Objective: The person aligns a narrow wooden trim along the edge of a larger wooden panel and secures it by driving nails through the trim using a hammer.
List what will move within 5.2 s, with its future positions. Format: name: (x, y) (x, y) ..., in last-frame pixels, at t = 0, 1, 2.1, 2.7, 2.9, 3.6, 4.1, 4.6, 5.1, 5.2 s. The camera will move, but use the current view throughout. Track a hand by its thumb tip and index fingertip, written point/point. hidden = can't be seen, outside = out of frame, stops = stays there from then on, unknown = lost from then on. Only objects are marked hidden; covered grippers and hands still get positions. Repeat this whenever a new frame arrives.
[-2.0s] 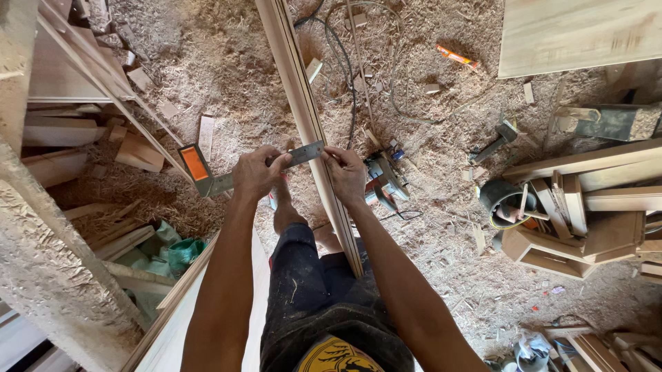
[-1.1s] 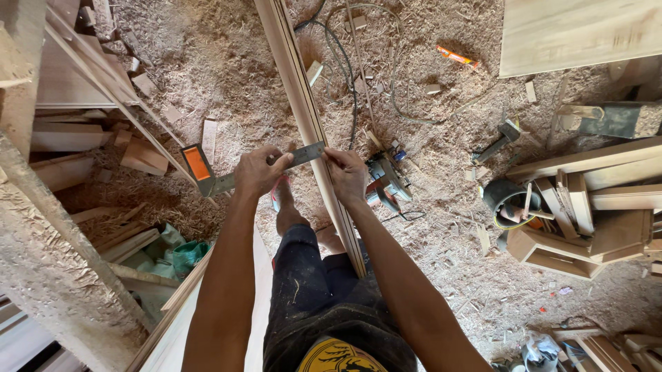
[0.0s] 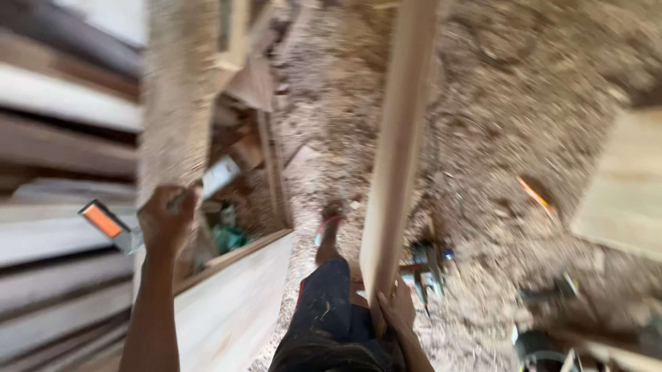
metal try square with orange handle: (145, 229) (149, 233) (155, 243) stops
long wooden panel with edge trim: (398, 155) (406, 135) (397, 174) (400, 168) (402, 165) (403, 157) (405, 158) (398, 185) stops
thin loose wooden strip: hidden hidden (397, 169) (398, 163) (400, 159) (401, 151) (403, 153) (400, 184) (400, 186) (401, 191)
left hand: (197, 192)/(184, 195) (168, 245)/(155, 234) (388, 291)/(370, 280) (389, 293)/(373, 271) (392, 296)/(380, 271) (386, 294)/(377, 272) (383, 293)/(376, 271) (388, 294)/(376, 270) (386, 295)/(374, 272) (383, 294)/(373, 272)
right hand: (378, 290)/(395, 274) (369, 316)/(382, 304) (394, 237)/(394, 232) (394, 218)/(391, 218) (396, 216)/(391, 218) (395, 217)/(390, 218) (396, 215)/(394, 220) (390, 270)/(389, 268) (391, 278)/(384, 278) (389, 281)/(386, 277)

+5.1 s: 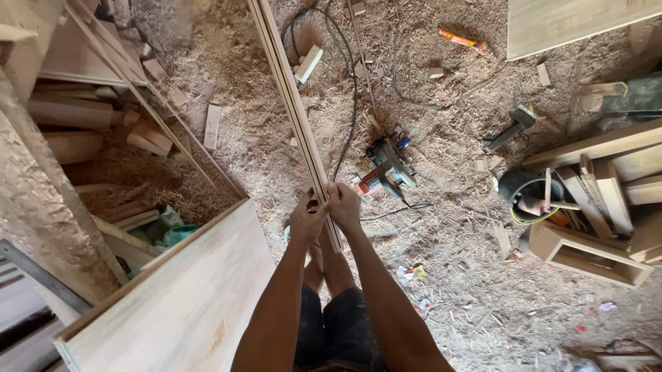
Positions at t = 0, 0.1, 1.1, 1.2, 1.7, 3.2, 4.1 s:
long wooden panel with edge trim: (286, 83) (288, 86) (285, 99) (276, 87) (265, 69) (203, 123) (203, 138)
thin loose wooden strip: (291, 83) (292, 86) (309, 104) (308, 101) (332, 62) (326, 36) (326, 36)
left hand: (332, 204)/(313, 188) (329, 204)/(312, 189) (320, 210)/(308, 201) (318, 208)/(308, 199) (327, 205)/(312, 199) (255, 264)/(239, 267) (241, 271)/(229, 270)
right hand: (330, 184)/(328, 189) (326, 188)/(326, 187) (334, 206)/(332, 207) (332, 201)/(329, 201) (360, 216)/(370, 198) (270, 301)/(272, 264) (322, 280)/(321, 267)

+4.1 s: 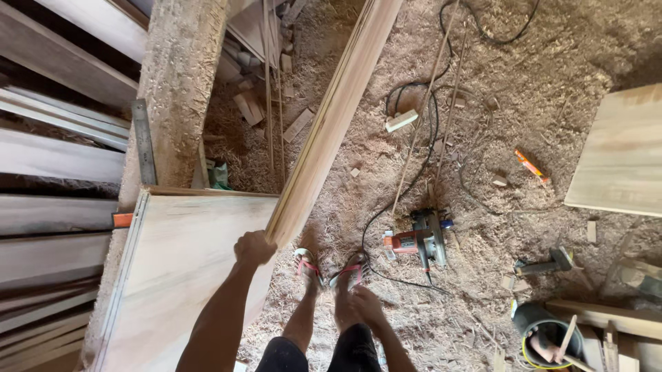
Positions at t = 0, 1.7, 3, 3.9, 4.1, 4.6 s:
long wooden panel with edge trim: (336, 114) (316, 72) (352, 162) stops
left hand: (275, 244)/(263, 238) (278, 182)/(243, 178) (348, 291)/(339, 285) outside outside outside
right hand: (345, 290)/(347, 279) (370, 346)/(368, 334) outside outside outside outside

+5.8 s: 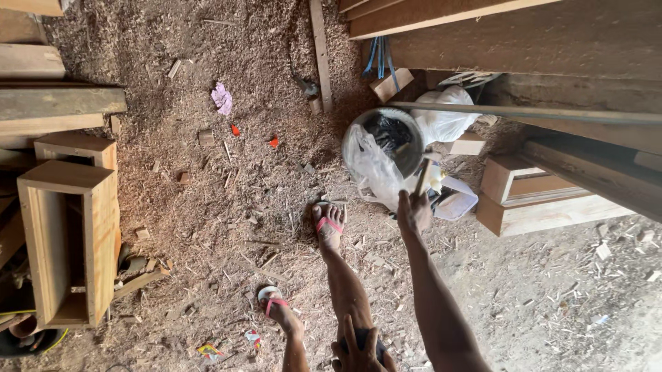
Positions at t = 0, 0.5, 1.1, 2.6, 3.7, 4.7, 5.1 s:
hammer with wooden handle: (421, 181) (481, 188) outside outside outside outside outside
clear plastic bag of nails: (374, 168) (404, 192) outside outside outside outside outside
left hand: (385, 354)/(375, 335) (392, 367)/(379, 338) outside outside outside outside outside
right hand: (405, 188)/(407, 198) (433, 223)/(451, 227) outside outside outside outside outside

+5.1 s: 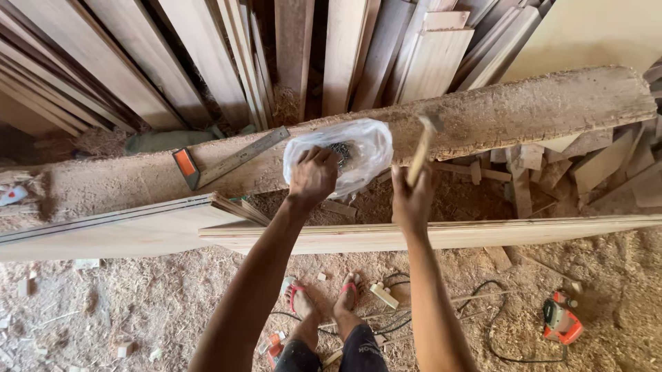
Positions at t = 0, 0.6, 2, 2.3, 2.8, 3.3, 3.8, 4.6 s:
long wooden panel with edge trim: (434, 235) (434, 235) (365, 223) (362, 230) (357, 231) (339, 232) (345, 245) (350, 256)
hammer with wooden handle: (420, 155) (391, 208) (387, 238) (388, 240) (387, 241) (390, 253) (371, 263) (340, 278)
clear plastic bag of nails: (341, 155) (326, 135) stops
small dark nail: hidden hidden hidden (288, 250) (283, 251) (229, 261) (215, 274) (214, 289)
left hand: (330, 158)/(332, 153) (329, 156)/(326, 153) (312, 198)/(316, 193) (288, 252)/(286, 246) (283, 254)/(280, 250) (231, 264)/(227, 260) (214, 276)/(214, 274) (215, 289)/(211, 287)
right hand: (398, 167)/(409, 161) (379, 220)/(384, 221) (374, 241)/(381, 244) (375, 243)/(383, 245) (377, 249)/(383, 249) (382, 253)/(386, 252) (349, 249)/(353, 247) (326, 267)/(328, 258)

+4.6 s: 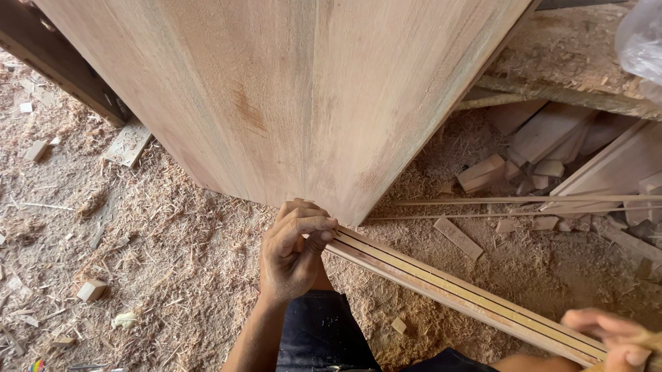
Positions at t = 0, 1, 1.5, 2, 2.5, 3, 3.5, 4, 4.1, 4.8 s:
long wooden panel with edge trim: (491, 315) (493, 319) (499, 328) (495, 317) (491, 316) (493, 313) (501, 305) (502, 313) (501, 317) (499, 296)
hammer with wooden handle: (643, 349) (526, 291) (372, 241) (399, 233) (437, 240) (374, 249) (416, 240) (404, 241) (428, 238) (492, 184)
small dark nail: (335, 230) (327, 248) (322, 240) (318, 232) (317, 234) (334, 226) (349, 219) (338, 227) stops
left hand: (335, 232)/(332, 224) (338, 234)/(340, 218) (335, 235)/(315, 192) (335, 233)/(317, 190) (332, 236)/(313, 190) (331, 230)/(319, 195) (332, 227)/(324, 203) (326, 223)/(323, 189) (319, 219)/(320, 187) (305, 164)/(322, 152)
right hand: (592, 304)/(585, 286) (498, 321)/(495, 282) (411, 286)/(403, 229) (428, 275)/(420, 224) (451, 279)/(448, 232) (415, 295)/(401, 243) (425, 283)/(431, 238) (429, 276)/(421, 241) (447, 281)/(432, 255) (480, 198)/(473, 186)

